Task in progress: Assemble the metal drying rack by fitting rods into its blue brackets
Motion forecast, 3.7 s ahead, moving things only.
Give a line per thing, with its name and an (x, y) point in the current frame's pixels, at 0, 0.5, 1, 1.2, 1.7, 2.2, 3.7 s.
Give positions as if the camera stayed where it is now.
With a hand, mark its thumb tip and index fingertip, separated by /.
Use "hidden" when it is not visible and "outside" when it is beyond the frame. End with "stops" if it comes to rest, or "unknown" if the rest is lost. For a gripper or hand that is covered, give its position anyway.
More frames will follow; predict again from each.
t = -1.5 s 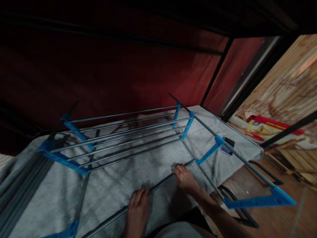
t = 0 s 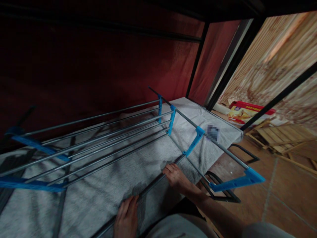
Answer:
left hand: (133, 207)/(139, 198) (135, 205)/(139, 196) (136, 204)/(141, 191) (128, 215)/(133, 196) outside outside outside

